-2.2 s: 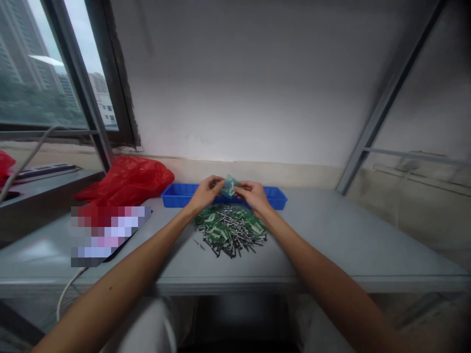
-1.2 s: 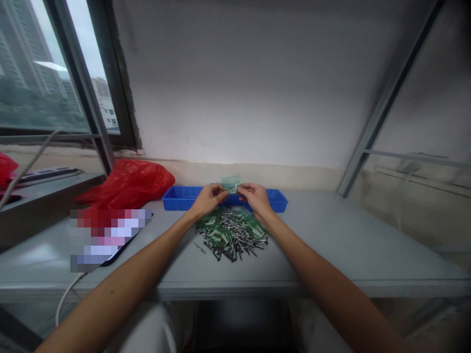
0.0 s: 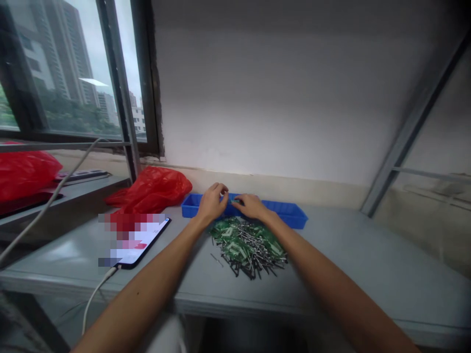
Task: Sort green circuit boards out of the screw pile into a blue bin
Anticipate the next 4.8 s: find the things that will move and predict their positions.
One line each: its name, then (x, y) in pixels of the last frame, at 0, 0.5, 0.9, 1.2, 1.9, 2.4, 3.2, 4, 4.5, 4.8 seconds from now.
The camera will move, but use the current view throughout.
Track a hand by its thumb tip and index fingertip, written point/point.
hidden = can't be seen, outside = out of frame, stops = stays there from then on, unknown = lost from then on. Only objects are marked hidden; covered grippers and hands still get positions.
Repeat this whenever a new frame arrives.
green circuit board: hidden hidden hidden (232, 228) (248, 204) (244, 198) (248, 198) (240, 200) hidden hidden
left hand: (226, 193)/(228, 193) (226, 195)/(229, 195) (225, 198)/(229, 196) (224, 198)/(229, 196) (242, 202)/(242, 200) (242, 198)/(240, 198) (244, 202)/(242, 200) (221, 193)/(225, 192) stops
right hand: (231, 204)/(232, 206) (231, 204)/(237, 211) (237, 222)/(228, 214) (227, 239)/(223, 224) (250, 205)/(251, 196) (248, 206)/(248, 199) (250, 201)/(251, 198) (247, 194)/(244, 192) (228, 197)/(235, 210) (228, 206)/(224, 203)

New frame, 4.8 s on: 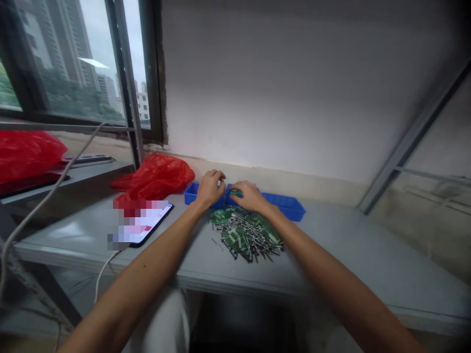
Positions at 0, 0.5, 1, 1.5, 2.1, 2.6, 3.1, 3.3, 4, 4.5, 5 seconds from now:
green circuit board: hidden (231, 196) (250, 186) (248, 191) (247, 193) (246, 193) (249, 191) (247, 189) (281, 159) (246, 191) hidden
left hand: (222, 182)/(226, 181) (223, 174)/(226, 174) (250, 189)/(244, 192) (247, 192)/(241, 195) (245, 189)/(239, 196) (243, 185)/(240, 191) (245, 188)/(243, 189) (244, 188)/(241, 189) (229, 177)/(229, 179) (229, 182)/(231, 184) (229, 182)/(231, 184)
right hand: (230, 196)/(225, 193) (234, 192)/(230, 193) (256, 189)/(258, 187) (253, 190)/(254, 192) (250, 193)/(251, 195) (251, 192)/(251, 194) (252, 192)/(253, 193) (251, 191)/(251, 191) (281, 164)/(279, 160) (251, 183)/(246, 184) (240, 190)/(241, 194)

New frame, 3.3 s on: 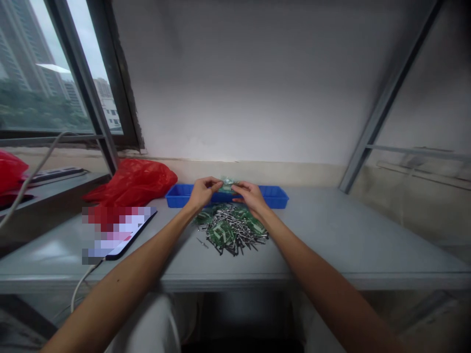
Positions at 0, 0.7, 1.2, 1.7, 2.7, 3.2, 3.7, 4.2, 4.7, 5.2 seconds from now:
green circuit board: (227, 184) (256, 151) (230, 187) hidden hidden hidden hidden hidden hidden hidden
left hand: (224, 184)/(222, 186) (208, 175)/(209, 177) (209, 180)/(211, 182) (209, 180)/(211, 182) (227, 186)/(226, 183) (226, 188)/(222, 190) (227, 187)/(223, 187) (228, 187)/(225, 187) (226, 186)/(224, 188) (208, 180)/(210, 176)
right hand: (231, 187)/(232, 186) (257, 156)/(254, 152) (233, 179)/(229, 180) (223, 187)/(225, 190) (236, 182)/(237, 177) (232, 184)/(233, 185) (233, 184)/(234, 184) (233, 185)/(235, 186) (231, 186)/(232, 184) (240, 182)/(232, 181)

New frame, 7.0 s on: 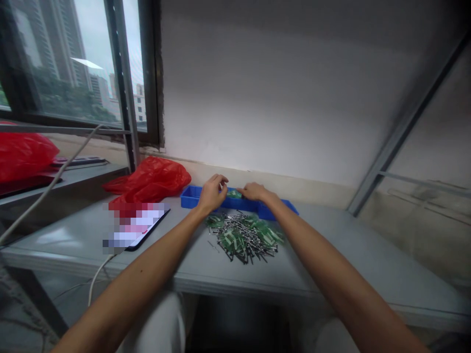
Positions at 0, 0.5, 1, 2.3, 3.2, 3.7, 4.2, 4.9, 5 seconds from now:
green circuit board: (215, 221) (215, 221) (215, 221) (242, 196) (253, 175) (233, 196) hidden hidden hidden
left hand: (225, 185)/(229, 184) (223, 185)/(228, 183) (222, 185)/(226, 182) (240, 192)/(237, 196) (226, 185)/(226, 181) (220, 185)/(224, 182) (225, 188)/(229, 187) (239, 201)/(246, 199) (240, 201)/(246, 199)
right hand: (235, 190)/(242, 195) (241, 198)/(233, 197) (230, 201)/(225, 200) (247, 194)/(245, 196) (254, 182)/(253, 180) (234, 194)/(237, 199) (235, 197)/(239, 202) (253, 226)/(248, 217) (253, 224)/(250, 217)

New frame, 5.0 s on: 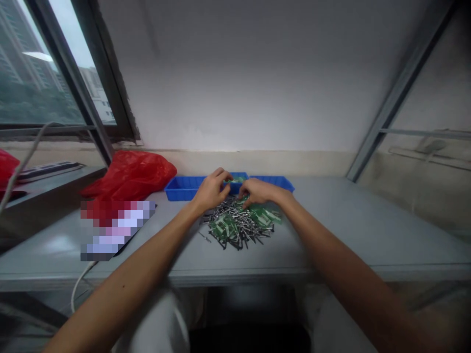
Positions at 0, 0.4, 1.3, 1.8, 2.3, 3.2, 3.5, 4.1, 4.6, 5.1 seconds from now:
green circuit board: (247, 204) (239, 180) (233, 185) (232, 180) (245, 167) hidden hidden hidden hidden hidden
green circuit board: (271, 216) (271, 216) (271, 216) (271, 216) (271, 216) (271, 216) (271, 216) (270, 215) (268, 192) (224, 167)
left hand: (227, 186)/(234, 183) (235, 183)/(237, 182) (231, 181)/(228, 186) (232, 186)/(229, 185) (226, 176)/(225, 174) (216, 176)/(218, 174) (215, 176)/(217, 174) (217, 178)/(221, 177) (218, 178)/(222, 177) (224, 172)/(224, 175)
right hand: (245, 208)/(241, 201) (241, 182)/(246, 182) (235, 183)/(235, 185) (232, 184)/(233, 182) (246, 165)/(246, 165) (217, 181)/(228, 186) (219, 175)/(228, 183) (264, 220)/(261, 208) (268, 196)/(262, 196) (231, 170)/(233, 167)

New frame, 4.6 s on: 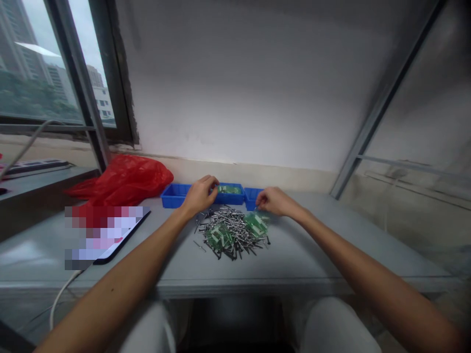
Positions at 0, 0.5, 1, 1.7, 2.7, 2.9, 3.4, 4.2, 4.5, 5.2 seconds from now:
green circuit board: (262, 204) (223, 178) (227, 185) (226, 186) hidden hidden hidden hidden hidden hidden
green circuit board: (255, 223) (255, 223) (255, 223) (255, 223) (255, 223) (255, 223) (255, 223) (260, 204) (242, 186) (231, 188)
left hand: (216, 188)/(220, 187) (223, 182)/(222, 185) (222, 182)/(218, 187) (218, 187)/(221, 186) (203, 182)/(208, 178) (206, 184)/(212, 181) (213, 189)/(220, 186) (230, 198)/(233, 190) (234, 194)/(235, 189) (229, 191)/(223, 194)
right hand: (262, 207)/(256, 208) (230, 181)/(232, 179) (228, 190)/(230, 192) (235, 188)/(232, 186) unknown

